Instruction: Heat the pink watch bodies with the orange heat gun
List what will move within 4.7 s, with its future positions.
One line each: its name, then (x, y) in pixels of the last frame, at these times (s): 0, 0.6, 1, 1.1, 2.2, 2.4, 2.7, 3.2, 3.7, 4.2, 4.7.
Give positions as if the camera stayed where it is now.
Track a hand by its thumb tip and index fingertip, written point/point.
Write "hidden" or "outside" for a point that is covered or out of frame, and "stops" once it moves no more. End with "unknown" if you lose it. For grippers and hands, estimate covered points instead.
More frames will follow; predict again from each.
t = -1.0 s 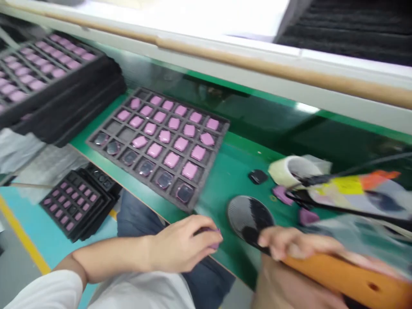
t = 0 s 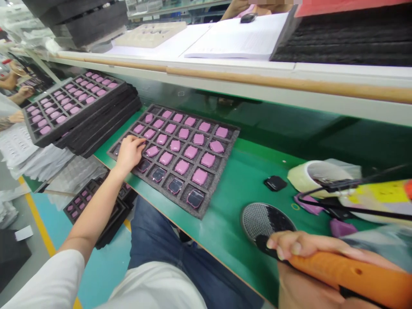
orange heat gun: (348, 273) (382, 266) (377, 264) (377, 266) (371, 282) (369, 283) (357, 278) (337, 270) (405, 281) (386, 271) (385, 272)
pink watch body: (151, 151) (151, 148) (221, 240) (228, 245) (228, 241) (229, 241) (228, 242) (229, 242) (231, 246) (235, 252) (236, 252)
left hand: (142, 144)/(144, 141) (158, 148)/(154, 140) (218, 245)/(233, 246) (227, 256)/(241, 255) (235, 254)/(240, 252) (233, 252)/(239, 253) (232, 252)/(239, 253) (228, 251)/(240, 254) (220, 249)/(246, 259) (239, 265)/(240, 247) (239, 264)/(242, 245)
right hand: (381, 306)/(343, 255) (359, 263)/(349, 237) (357, 266)/(341, 238) (353, 266)/(338, 238) (362, 307)/(320, 245) (353, 305)/(319, 247) (338, 302)/(309, 245) (318, 298)/(293, 238) (402, 299)/(344, 241) (376, 286)/(335, 238) (371, 285)/(334, 240)

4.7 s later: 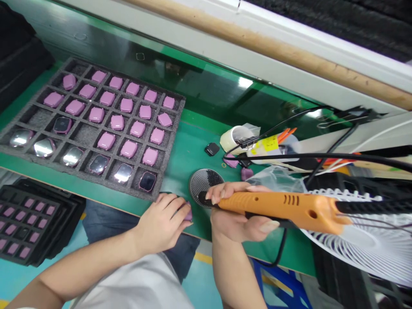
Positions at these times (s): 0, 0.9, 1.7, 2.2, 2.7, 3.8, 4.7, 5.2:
orange heat gun: (278, 207) (285, 229) (272, 228) (267, 219) (279, 204) (277, 206) (294, 227) (274, 219)
pink watch body: (187, 213) (182, 206) (183, 207) (182, 206) (185, 207) stops
right hand: (272, 221)/(251, 190) (286, 261)/(248, 205) (265, 257)/(238, 204) (271, 254)/(238, 202) (277, 221)/(247, 187) (273, 224)/(246, 189) (299, 260)/(256, 202) (271, 249)/(239, 198)

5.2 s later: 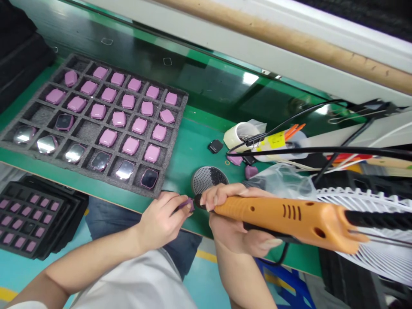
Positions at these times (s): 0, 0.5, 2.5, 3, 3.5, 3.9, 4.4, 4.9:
orange heat gun: (282, 218) (304, 241) (295, 215) (298, 207) (288, 201) (289, 201) (296, 224) (280, 220)
right hand: (279, 249)/(244, 196) (308, 260)/(256, 204) (298, 238)/(270, 194) (285, 216)/(270, 186) (275, 211)/(262, 186) (282, 215)/(263, 186) (296, 254)/(258, 200) (277, 250)/(248, 199)

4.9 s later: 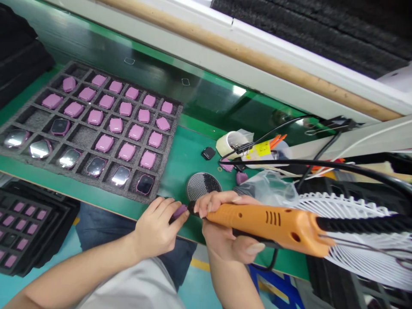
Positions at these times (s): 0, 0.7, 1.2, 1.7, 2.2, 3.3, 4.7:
orange heat gun: (265, 223) (249, 222) (297, 223) (301, 231) (312, 235) (353, 242) (363, 233)
left hand: (176, 222)/(188, 213) (176, 221)/(189, 212) (175, 218)/(185, 208) (194, 217)/(195, 213) (191, 215)/(196, 217) (217, 212)/(209, 211) (219, 209)/(204, 202)
right hand: (264, 251)/(237, 203) (242, 251)/(222, 201) (309, 250)/(260, 203) (327, 262)/(266, 208) (356, 269)/(278, 213) outside/(343, 220) outside/(338, 209)

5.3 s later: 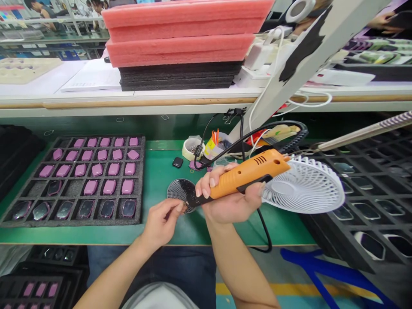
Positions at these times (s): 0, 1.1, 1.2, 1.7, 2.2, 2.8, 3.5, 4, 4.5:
orange heat gun: (241, 175) (245, 174) (245, 175) (241, 175) (236, 171) (234, 170) (234, 170) (247, 179) (239, 179)
left hand: (181, 206)/(185, 207) (183, 202)/(188, 196) (183, 202)/(187, 197) (182, 204)/(191, 196) (182, 203)/(190, 201) (185, 206)/(191, 209) (182, 205)/(189, 207) (178, 205)/(184, 206) (179, 206)/(184, 205)
right hand: (265, 180)/(228, 168) (259, 179)/(230, 169) (259, 179)/(230, 169) (253, 177)/(226, 168) (251, 174)/(222, 167) (255, 178)/(217, 167) (256, 177)/(218, 167) (266, 188)/(227, 173) (261, 189)/(221, 174)

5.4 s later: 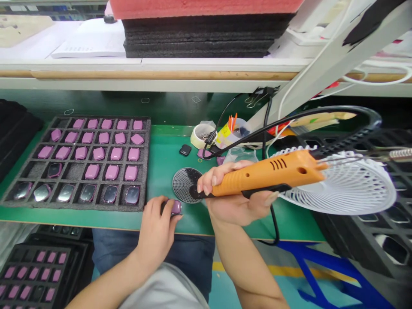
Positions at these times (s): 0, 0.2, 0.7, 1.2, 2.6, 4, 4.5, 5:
orange heat gun: (261, 175) (244, 174) (218, 182) (216, 186) (208, 190) (229, 185) (223, 184) (218, 183)
pink watch body: (175, 208) (174, 206) (175, 208) (174, 207) (176, 208) (176, 217) (82, 167) (83, 168)
left hand: (176, 212)/(174, 201) (173, 214)/(178, 204) (175, 220)/(181, 209) (175, 220)/(181, 209) (176, 220)/(181, 209) (167, 221)/(174, 203) (73, 178)/(84, 170) (48, 154)/(50, 149)
right hand: (279, 188)/(235, 168) (259, 192)/(223, 169) (224, 201)/(201, 176) (224, 205)/(202, 179) (212, 214)/(195, 184) (244, 195)/(222, 175) unknown

